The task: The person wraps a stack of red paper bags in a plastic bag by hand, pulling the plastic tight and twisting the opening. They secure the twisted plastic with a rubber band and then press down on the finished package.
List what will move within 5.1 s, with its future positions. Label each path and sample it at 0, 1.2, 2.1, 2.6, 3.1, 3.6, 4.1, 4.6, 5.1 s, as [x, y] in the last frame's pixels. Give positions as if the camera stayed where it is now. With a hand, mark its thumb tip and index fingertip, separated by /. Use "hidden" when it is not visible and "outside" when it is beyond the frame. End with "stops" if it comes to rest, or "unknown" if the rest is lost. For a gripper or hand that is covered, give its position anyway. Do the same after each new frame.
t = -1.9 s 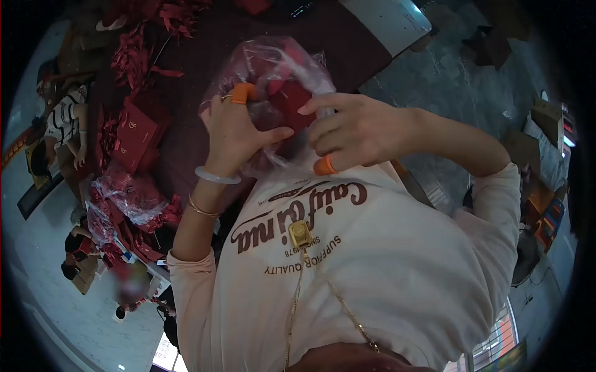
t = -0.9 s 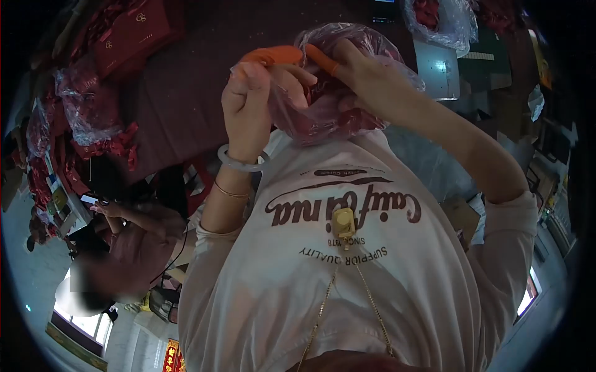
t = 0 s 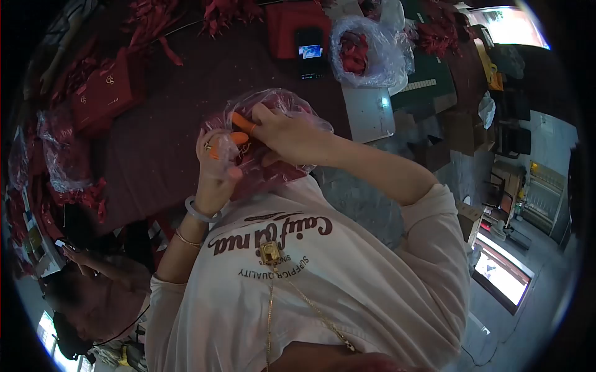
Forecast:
clear plastic bag filled with red paper bags: [270, 144] [258, 134] [262, 135] [251, 150] [249, 151] [249, 158] [242, 163] [244, 153] [244, 146]
left hand: [241, 158]/[241, 145] [238, 158]/[246, 137] [270, 155]/[255, 142] [245, 163]/[243, 156] [251, 165]/[250, 166] [250, 168]/[245, 167] [202, 171]/[226, 167] [252, 174]/[245, 163] [246, 181]/[247, 172]
right hand: [271, 159]/[241, 123] [285, 109]/[258, 117] [251, 186]/[240, 137] [279, 150]/[263, 145] [265, 152]/[259, 138] [276, 144]/[265, 136] [298, 138]/[279, 145] [258, 161]/[257, 151] [249, 174]/[248, 162]

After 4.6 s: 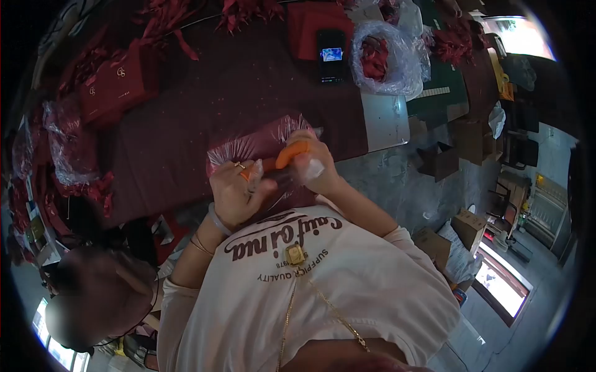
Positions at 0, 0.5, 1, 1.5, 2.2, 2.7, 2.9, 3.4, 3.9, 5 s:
clear plastic bag filled with red paper bags: [266, 160] [264, 151] [254, 139] [259, 140] [263, 161] [285, 166] [287, 167] [271, 134] [262, 138] [267, 143]
left hand: [273, 181]/[266, 170] [264, 187]/[266, 178] [261, 189]/[272, 170] [265, 185]/[274, 171] [296, 185]/[272, 135] [289, 167]/[275, 129] [280, 153]/[261, 122] [233, 132]/[243, 127] [205, 144]/[215, 134] [212, 147]/[218, 139]
right hand: [283, 170]/[280, 158] [269, 181]/[268, 168] [278, 186]/[276, 179] [278, 179]/[275, 168] [268, 184]/[271, 174] [264, 185]/[238, 181] [259, 174]/[226, 179] [336, 107]/[319, 95] [292, 92]/[304, 86] [214, 127]/[221, 125]

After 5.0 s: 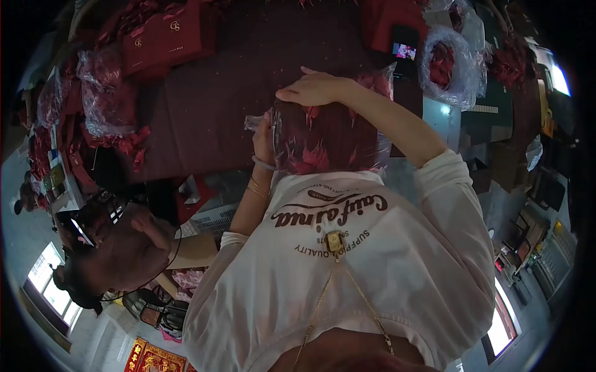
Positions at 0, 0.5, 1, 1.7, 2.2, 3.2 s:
clear plastic bag filled with red paper bags: [328, 126] [331, 124] [345, 122] [329, 134] [331, 136] [307, 134]
left hand: [268, 118]/[275, 111] [265, 117]/[276, 111] [251, 119]/[258, 117] [254, 115]/[257, 124] [258, 120]/[267, 126] [268, 124]/[273, 129]
right hand: [280, 98]/[284, 98] [377, 68]/[382, 54] [413, 136]/[400, 116] [328, 144]/[320, 112] [286, 137]/[274, 111] [249, 130]/[245, 102]

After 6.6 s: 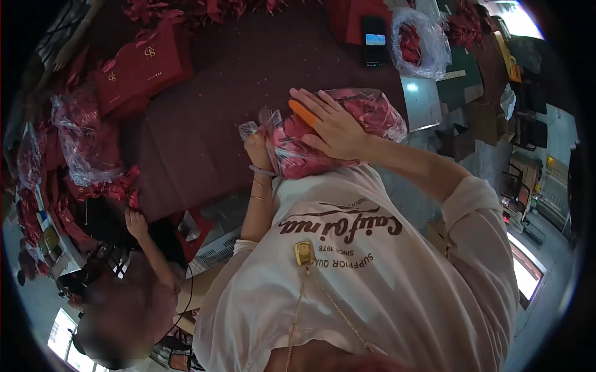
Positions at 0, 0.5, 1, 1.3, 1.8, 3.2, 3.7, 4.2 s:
right hand: [303, 138]/[292, 103] [338, 115]/[338, 85] [264, 107]/[270, 90] [270, 97]/[273, 82] [298, 101]/[306, 74] [293, 105]/[292, 76] [291, 105]/[292, 73] [325, 100]/[331, 71]

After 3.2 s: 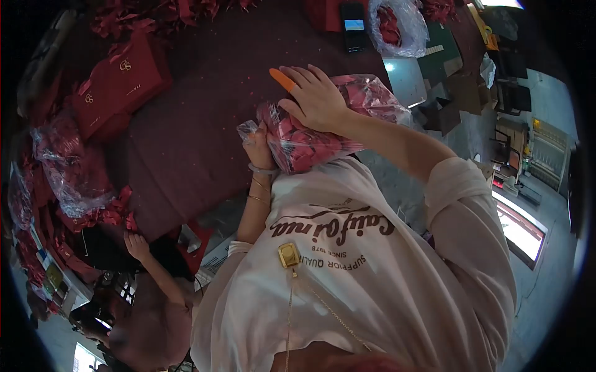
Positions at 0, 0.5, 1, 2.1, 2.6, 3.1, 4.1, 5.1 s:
clear plastic bag filled with red paper bags: [326, 124] [327, 122] [330, 121] [399, 130] [391, 111] [394, 105] [399, 120] [392, 123]
left hand: [256, 124]/[259, 135] [262, 124]/[266, 135] [264, 123]/[268, 131] [408, 127]/[400, 136] [391, 124]/[388, 137] [422, 148]/[392, 101] [378, 103]/[378, 96] [411, 170]/[406, 96]
right hand: [284, 101]/[279, 71] [282, 101]/[280, 68] [317, 91]/[319, 62] [425, 140]/[410, 86] [395, 150]/[400, 106] [401, 131]/[394, 101] [401, 130]/[405, 112] [387, 139]/[381, 132]

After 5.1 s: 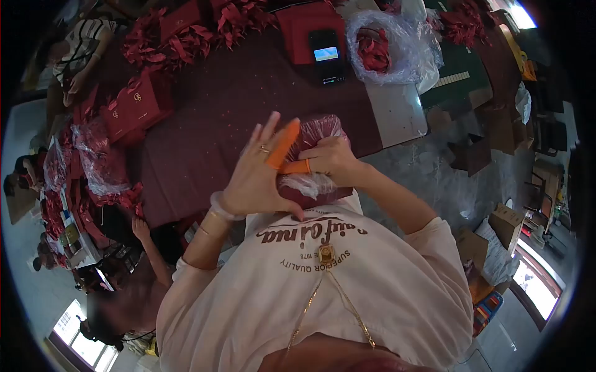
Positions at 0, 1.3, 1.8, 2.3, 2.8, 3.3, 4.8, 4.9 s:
clear plastic bag filled with red paper bags: [315, 160] [296, 150] [295, 153] [291, 159] [291, 167] [287, 159] [304, 163] [304, 163]
left hand: [309, 212]/[299, 132] [292, 169]/[296, 157] [291, 157]/[295, 146] [297, 155]/[298, 153] [300, 165]/[295, 172] [299, 158]/[301, 146] [307, 162]/[303, 160] [305, 162]/[302, 160]
right hand: [308, 177]/[296, 169] [293, 147]/[290, 143] [314, 124]/[300, 123] [303, 182]/[289, 139] [295, 156]/[293, 154] [294, 165]/[266, 155] [315, 152]/[296, 132] [315, 156]/[298, 139]

